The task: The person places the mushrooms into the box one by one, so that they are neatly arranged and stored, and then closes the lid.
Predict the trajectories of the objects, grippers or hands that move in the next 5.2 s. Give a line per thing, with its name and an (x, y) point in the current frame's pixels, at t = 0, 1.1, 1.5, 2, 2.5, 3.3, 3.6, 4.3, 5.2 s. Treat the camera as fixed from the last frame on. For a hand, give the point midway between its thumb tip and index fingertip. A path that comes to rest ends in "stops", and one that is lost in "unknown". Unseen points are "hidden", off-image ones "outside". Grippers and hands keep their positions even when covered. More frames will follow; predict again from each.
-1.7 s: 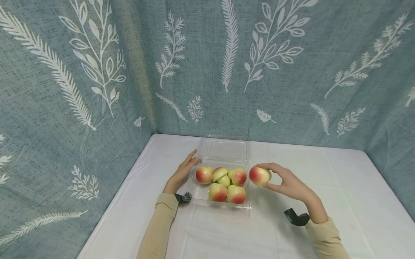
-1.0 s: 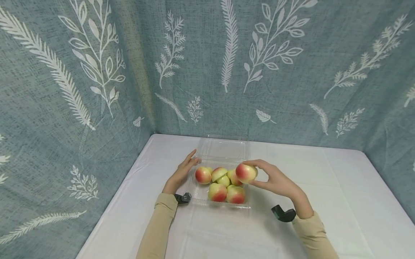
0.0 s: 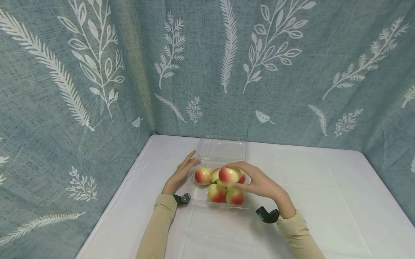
red and pale yellow mushroom: (229, 176) (210, 181) (207, 183) (203, 185) (200, 186) (198, 190) stops
right hand: (221, 176) (202, 180) (200, 182) (196, 182) (194, 184) (190, 188) (189, 189) (190, 190) (194, 188)

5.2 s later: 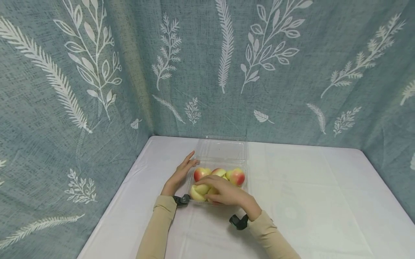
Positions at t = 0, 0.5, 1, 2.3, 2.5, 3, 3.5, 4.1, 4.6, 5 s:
right hand: (193, 188) (201, 182) (212, 175) (235, 158) stops

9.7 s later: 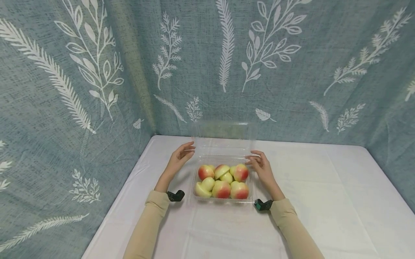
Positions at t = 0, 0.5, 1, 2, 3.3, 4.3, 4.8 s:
red and pale yellow mushroom: (204, 188) (205, 188) (207, 185) (210, 177) stops
clear plastic box with hinged lid: (224, 178) (224, 177) (225, 175) (228, 168) stops
left hand: (186, 147) (185, 148) (187, 147) (189, 144) (188, 151) (189, 159) (190, 163)
right hand: (242, 154) (244, 153) (246, 152) (250, 147) (250, 154) (248, 162) (248, 167)

